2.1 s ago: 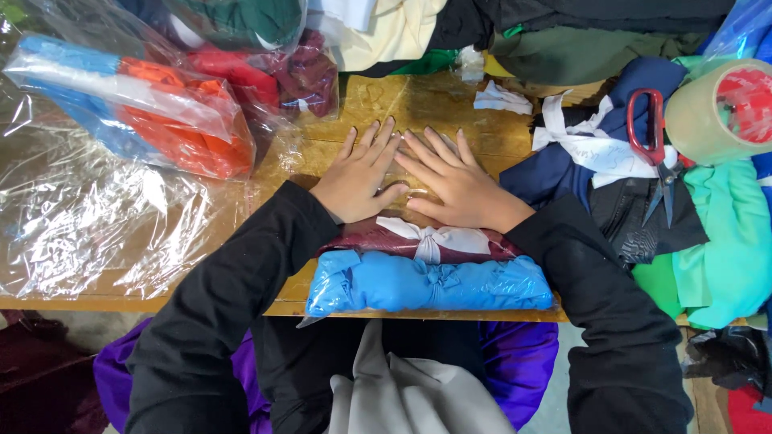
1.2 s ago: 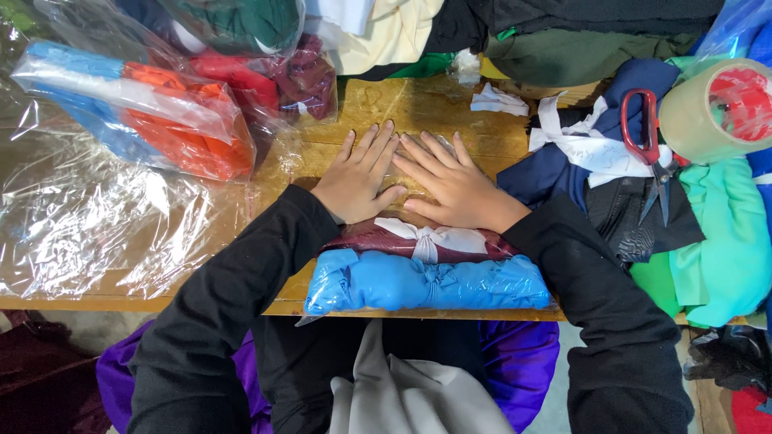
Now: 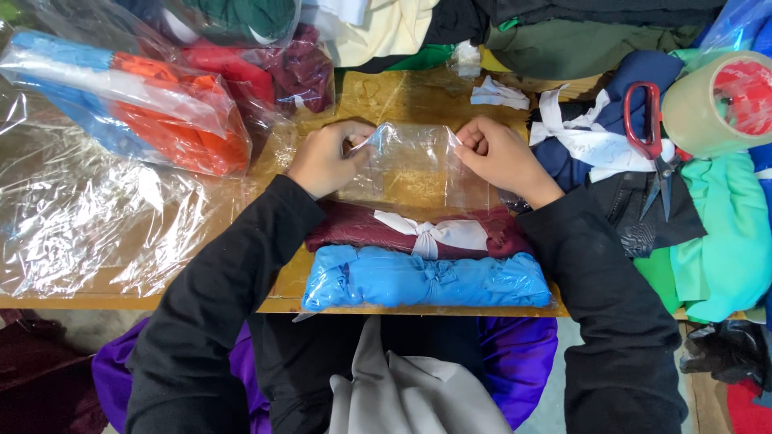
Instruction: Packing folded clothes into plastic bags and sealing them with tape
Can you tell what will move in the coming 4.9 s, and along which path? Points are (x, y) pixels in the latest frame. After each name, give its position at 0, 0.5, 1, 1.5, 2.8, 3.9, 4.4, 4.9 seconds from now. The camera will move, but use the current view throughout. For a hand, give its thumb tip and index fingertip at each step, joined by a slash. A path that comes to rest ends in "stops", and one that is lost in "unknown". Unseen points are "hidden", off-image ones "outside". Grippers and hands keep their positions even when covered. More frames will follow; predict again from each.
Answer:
left hand: (368, 150)/(372, 131) (366, 147)/(373, 140) (367, 146)/(372, 140) (367, 145)/(363, 151) (385, 163)/(366, 144) (368, 164)/(361, 160) (352, 166)/(364, 176) (358, 178)/(360, 178)
right hand: (459, 153)/(459, 139) (462, 151)/(457, 146) (463, 148)/(460, 144) (463, 150)/(465, 159) (451, 157)/(446, 147) (464, 171)/(461, 173) (470, 179)/(467, 182) (472, 185)/(471, 186)

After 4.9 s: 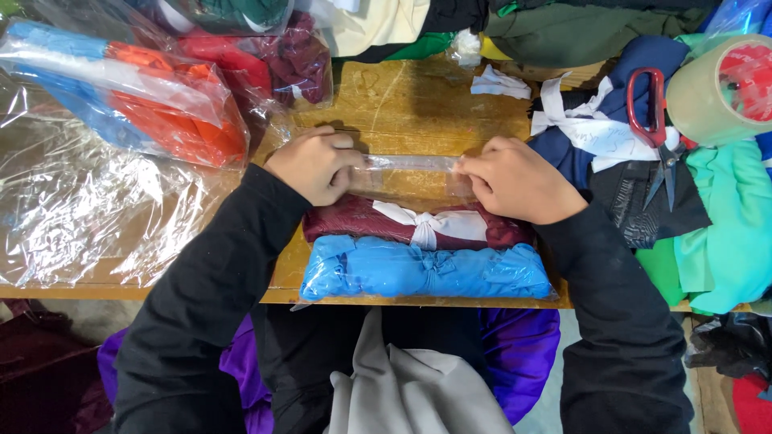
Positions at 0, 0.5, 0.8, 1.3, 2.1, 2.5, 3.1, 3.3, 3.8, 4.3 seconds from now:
left hand: (356, 171)/(357, 171) (369, 164)/(351, 157) (362, 169)/(353, 151) (354, 176)/(357, 161) (346, 185)/(351, 187) (342, 175)/(328, 179) (359, 185)/(350, 168) (358, 187)/(351, 169) (348, 194)/(359, 181) (360, 200)/(355, 201)
right hand: (471, 177)/(470, 178) (464, 156)/(464, 145) (457, 168)/(456, 156) (459, 174)/(464, 172) (492, 193)/(470, 190) (491, 182)/(464, 172) (453, 182)/(457, 175) (460, 190)/(459, 174) (471, 196)/(468, 195) (482, 205)/(470, 210)

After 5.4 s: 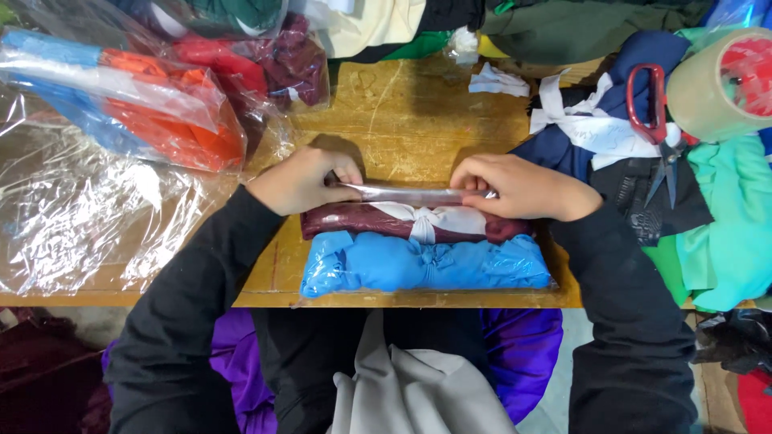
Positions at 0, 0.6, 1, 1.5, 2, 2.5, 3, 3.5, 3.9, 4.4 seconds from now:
clear plastic bag with blue and maroon clothes: (423, 241) (424, 240) (426, 242) (427, 249) (426, 249) (419, 215) (427, 157) (430, 159) (430, 158) (420, 131)
left hand: (362, 200)/(362, 186) (349, 197)/(352, 190) (405, 253)/(395, 193) (399, 252)/(398, 196) (399, 249)/(391, 202) (397, 217)/(392, 171) (406, 181)/(405, 148) (415, 153)/(398, 145) (437, 189)/(410, 124) (428, 139)/(398, 93)
right hand: (459, 206)/(461, 192) (470, 199)/(467, 200) (468, 201)/(468, 202) (483, 251)/(479, 212) (480, 266)/(478, 203) (461, 256)/(446, 166) (450, 192)/(468, 133) (453, 159)/(457, 141) (428, 181)/(464, 151) (423, 123)/(440, 93)

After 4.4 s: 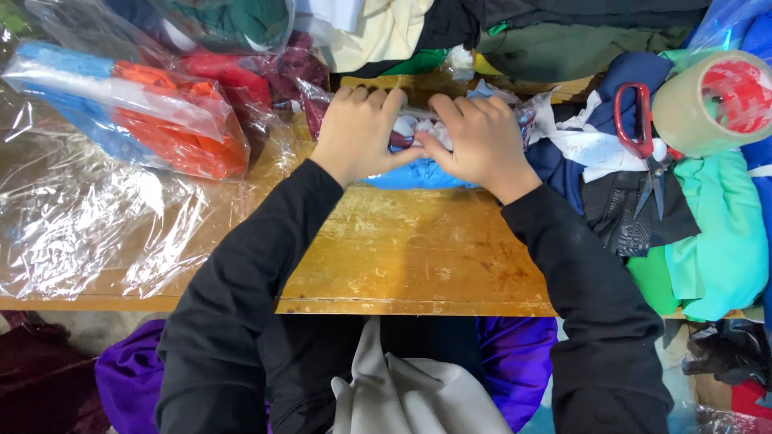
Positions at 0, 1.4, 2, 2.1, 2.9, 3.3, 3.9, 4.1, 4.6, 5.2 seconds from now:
clear plastic bag with blue and maroon clothes: (417, 142) (420, 144) (419, 143) (419, 143) (422, 205) (419, 201) stops
left hand: (425, 150)/(397, 106) (432, 152)/(394, 109) (432, 152)/(394, 108) (432, 152)/(395, 107) (404, 166)/(395, 158) (396, 156)/(394, 154) (390, 165)/(379, 156) (406, 169)/(384, 162) (422, 255)/(429, 165) (426, 252)/(431, 163)
right hand: (420, 135)/(437, 107) (417, 129)/(442, 119) (416, 130)/(441, 121) (417, 129)/(441, 120) (440, 166)/(438, 166) (437, 165)/(447, 160) (436, 192)/(446, 172) (432, 216)/(445, 172) (708, 102)/(713, 84) (760, 102)/outside

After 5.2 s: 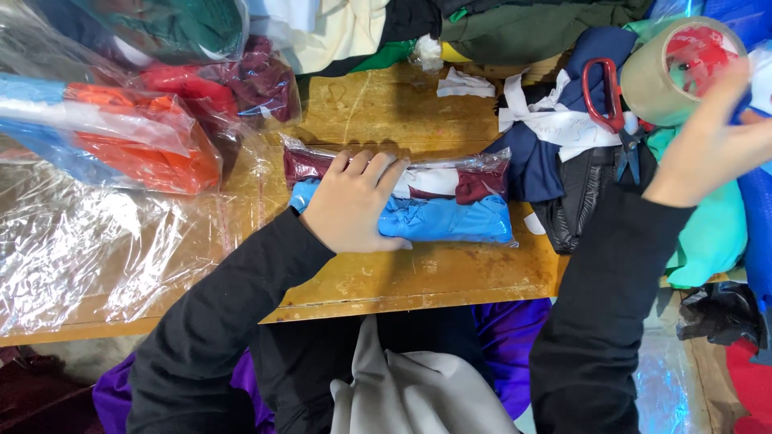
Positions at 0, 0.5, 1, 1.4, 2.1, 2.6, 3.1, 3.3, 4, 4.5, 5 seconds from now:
clear plastic bag with blue and maroon clothes: (401, 198) (398, 203) (403, 216) (401, 217) (397, 218) stops
roll of clear tape with red core: (683, 71) (658, 56) (379, 113) (377, 121) stops
small piece of clear tape: hidden hidden hidden hidden hidden hidden hidden hidden (381, 110) (405, 154) (408, 166)
left hand: (409, 250)/(405, 162) (410, 252)/(399, 170) (414, 265)/(402, 187) (414, 263)/(402, 183) (413, 261)/(401, 182) (414, 265)/(401, 184) (414, 265)/(402, 184) (415, 265)/(403, 182) (412, 266)/(397, 186) (399, 268)/(395, 162) (403, 267)/(390, 160)
right hand: (719, 71)/(766, 88) (601, 99)/(750, 94) (398, 153)/(408, 64) (396, 131)/(389, 81) (378, 121)/(382, 124) (384, 121)/(389, 125) (382, 121)/(387, 127) (384, 118)/(391, 124) (388, 111)/(389, 107) (410, 149)/(407, 150) (412, 159)/(408, 162)

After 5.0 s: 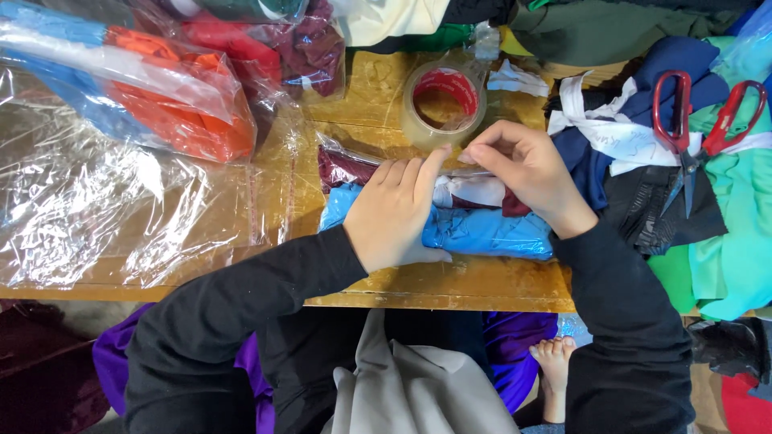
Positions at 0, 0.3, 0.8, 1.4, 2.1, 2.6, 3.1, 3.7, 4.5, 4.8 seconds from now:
small piece of clear tape: (461, 157) (462, 166) (459, 175) (455, 177) (455, 177) (452, 177) (453, 172) (468, 142) (447, 165) (446, 168)
left hand: (434, 260)/(443, 147) (456, 197)/(446, 153) (449, 180)/(454, 172) (442, 181)/(443, 183) (446, 183)/(444, 181) (441, 184)/(440, 183) (438, 188)/(436, 187) (429, 192)/(430, 170) (453, 238)/(444, 165) (456, 246)/(441, 162)
right hand: (467, 149)/(462, 152) (474, 158)/(465, 165) (470, 170)/(465, 166) (465, 173)/(460, 172) (460, 176)/(466, 185) (455, 176)/(471, 188) (465, 166)/(476, 178) (476, 138)/(478, 140) (452, 164)/(456, 167) (451, 170)/(455, 176)

